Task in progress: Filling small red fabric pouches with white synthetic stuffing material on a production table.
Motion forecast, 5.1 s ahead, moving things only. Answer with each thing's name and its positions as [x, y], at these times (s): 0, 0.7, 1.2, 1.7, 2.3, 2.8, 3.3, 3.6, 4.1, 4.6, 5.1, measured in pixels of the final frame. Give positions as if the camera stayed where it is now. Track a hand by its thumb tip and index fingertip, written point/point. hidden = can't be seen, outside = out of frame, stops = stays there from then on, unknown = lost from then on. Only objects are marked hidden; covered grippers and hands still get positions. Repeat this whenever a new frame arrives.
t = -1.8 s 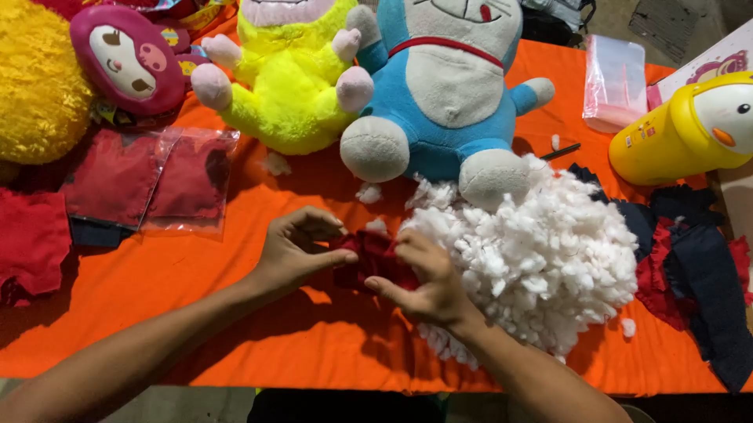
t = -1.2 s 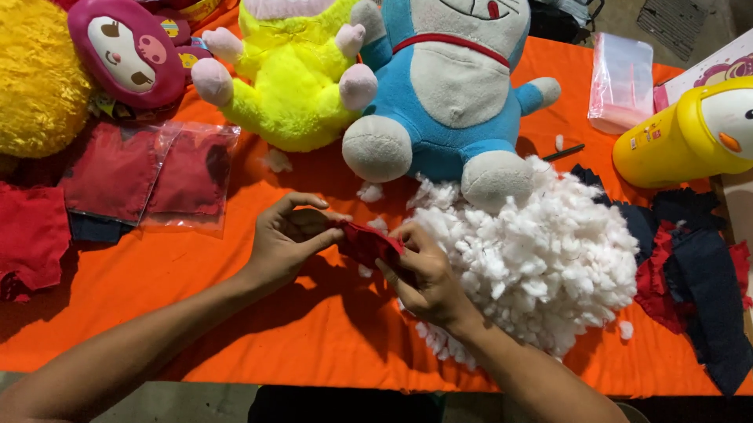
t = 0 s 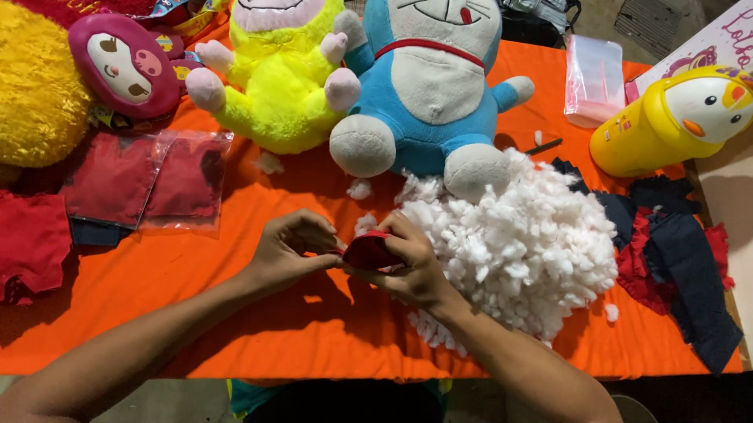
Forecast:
small red fabric pouch: [369, 251] [370, 254] [371, 250] [379, 254] [377, 256] [360, 252] [361, 257] [358, 258] [353, 263] stops
left hand: [342, 261]/[336, 232] [340, 258]/[333, 233] [342, 257]/[336, 235] [342, 258]/[338, 240] [347, 261]/[343, 244] [344, 251]/[350, 230] [347, 254]/[353, 238] [339, 242]/[349, 240] [342, 252]/[348, 245] [346, 264]/[355, 257] [338, 249]/[347, 244]
right hand: [350, 269]/[367, 256] [356, 263]/[371, 262] [363, 253]/[377, 259] [360, 266]/[376, 252] [360, 271]/[384, 267] [369, 271]/[378, 278] [389, 266]/[387, 271] [378, 268]/[382, 274] [375, 267]/[385, 277] [370, 263]/[383, 281] [369, 265]/[385, 281]

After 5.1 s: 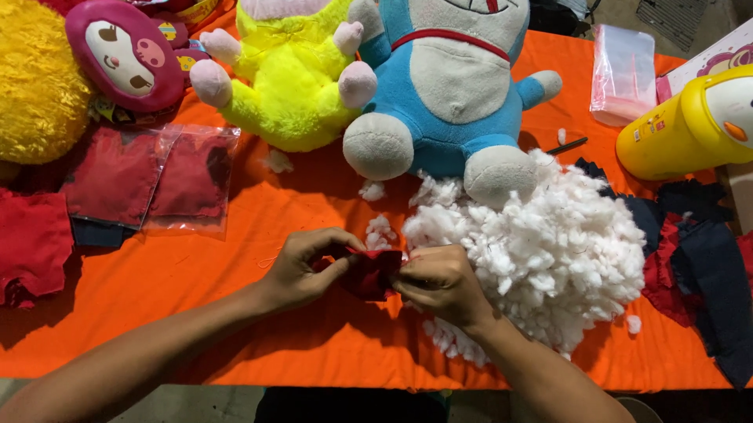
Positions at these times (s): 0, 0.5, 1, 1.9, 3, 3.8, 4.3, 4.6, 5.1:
small red fabric pouch: [373, 273] [368, 276] [362, 261] [362, 259] [368, 251] [374, 238] [364, 240] [375, 225] [370, 228]
left hand: [352, 255]/[362, 250] [359, 264]/[359, 260] [342, 241]/[342, 228] [340, 242]/[340, 230] [356, 263]/[344, 205] [366, 270]/[361, 207] [366, 270]/[358, 222] [359, 253]/[363, 239] [356, 248]/[361, 226]
right hand: [385, 274]/[402, 291] [379, 274]/[395, 289] [386, 270]/[388, 272] [369, 285]/[385, 268] [372, 293]/[389, 299] [393, 274]/[384, 277] [390, 276]/[394, 288] [390, 269]/[398, 287] [385, 271]/[393, 283]

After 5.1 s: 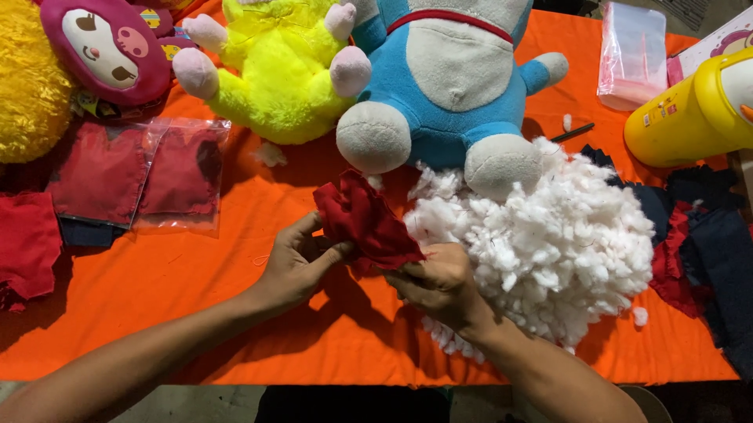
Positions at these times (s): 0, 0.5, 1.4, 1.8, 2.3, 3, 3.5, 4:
small red fabric pouch: [366, 223] [368, 221] [359, 227] [363, 231] [362, 225] [331, 197] [357, 250] [357, 231]
left hand: [353, 244]/[358, 221] [360, 259]/[357, 227] [358, 264]/[354, 239] [363, 270]/[359, 244] [362, 269]/[352, 232] [339, 239]/[323, 212] [366, 282]/[352, 262] [353, 238]/[337, 277]
right hand: [382, 268]/[390, 281] [380, 267]/[396, 282] [383, 268]/[392, 280] [382, 268]/[402, 287] [377, 269]/[397, 286] [391, 252]/[391, 250] [381, 253]/[385, 253] [386, 252]/[407, 230]

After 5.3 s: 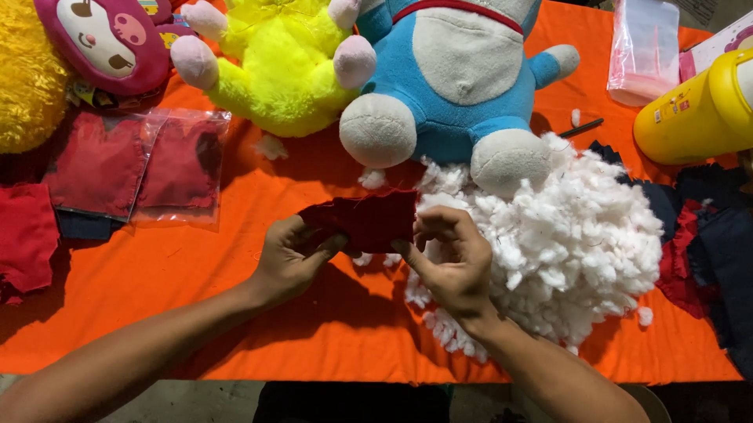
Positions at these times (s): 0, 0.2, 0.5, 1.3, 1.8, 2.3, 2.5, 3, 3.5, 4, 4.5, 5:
small red fabric pouch: [362, 222] [363, 223] [366, 232] [364, 223] [370, 232] [374, 237] [382, 252] [390, 244] [383, 248] [381, 248] [372, 246] [346, 207]
left hand: [353, 241]/[358, 223] [351, 239]/[353, 221] [350, 242]/[352, 229] [347, 235]/[352, 219] [353, 247]/[358, 232] [354, 249]/[361, 233] [356, 262]/[359, 253] [357, 250]/[363, 247] [351, 243]/[368, 238] [353, 252]/[366, 247] [342, 232]/[359, 224] [326, 218]/[329, 189]
right hand: [395, 242]/[423, 214] [392, 242]/[408, 236] [392, 246]/[406, 243] [405, 237]/[415, 240] [399, 244]/[417, 243] [381, 279]/[387, 241] [373, 291]/[383, 273] [373, 269]/[386, 268] [370, 277]/[374, 271] [367, 281]/[375, 277] [386, 278]/[410, 295] [397, 246]/[401, 229]

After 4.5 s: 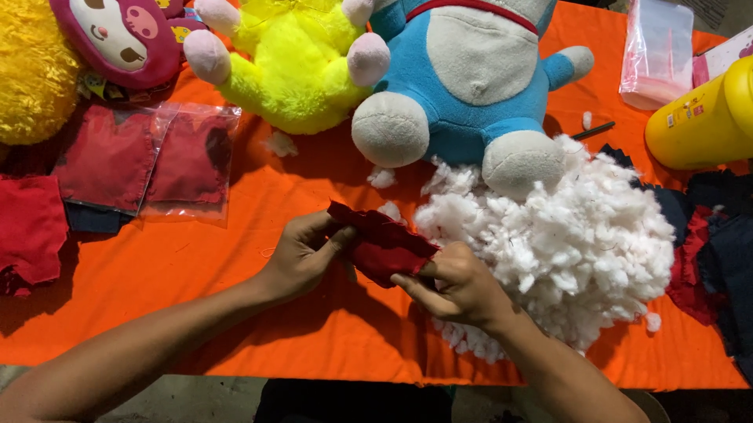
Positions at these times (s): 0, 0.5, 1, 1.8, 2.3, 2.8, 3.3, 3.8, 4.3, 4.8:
small red fabric pouch: [381, 244] [355, 204] [371, 226] [313, 183] [340, 211] [231, 198] [150, 210] [299, 200] [417, 212] [384, 213]
left hand: [351, 230]/[368, 222] [334, 215]/[338, 186] [359, 242]/[357, 213] [310, 205]/[299, 183] [330, 220]/[324, 199] [220, 193]/[207, 151] [137, 185]/[117, 168] [280, 196]/[278, 180] [376, 231]/[383, 222] [364, 214]/[360, 197]
right hand: [395, 277]/[418, 294] [406, 244]/[411, 228] [401, 253]/[424, 226] [423, 249]/[408, 234] [444, 303]/[444, 261] [606, 381]/[563, 330] [589, 342]/[565, 326] [495, 282]/[502, 277] [445, 219]/[441, 219] [453, 206]/[453, 192]

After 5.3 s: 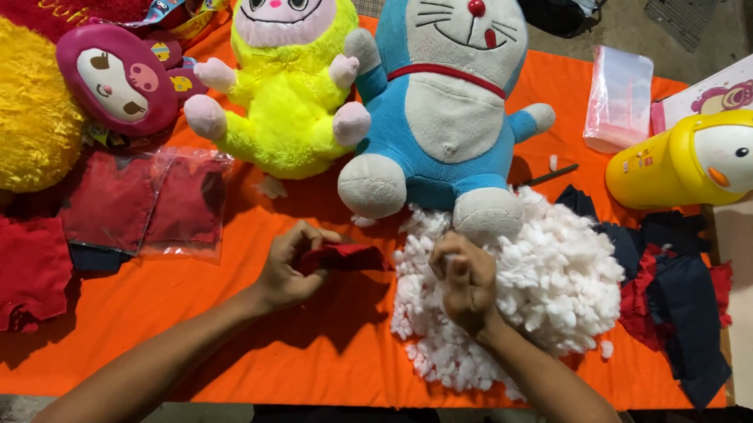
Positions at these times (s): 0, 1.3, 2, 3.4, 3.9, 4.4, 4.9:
small red fabric pouch: [344, 257] [357, 297] [366, 308] [352, 273] [366, 285] [360, 277] [355, 281]
left hand: [326, 264]/[313, 255] [370, 279]/[372, 272] [363, 277]/[367, 276] [358, 274]/[361, 269] [360, 276]/[370, 283] [370, 287]/[377, 249] [324, 218]/[326, 246]
right hand: [464, 260]/[429, 272] [385, 284]/[385, 282] [379, 284]/[373, 284] [412, 263]/[407, 264] [393, 292]/[373, 277] [378, 291]/[373, 286] [388, 282]/[371, 276]

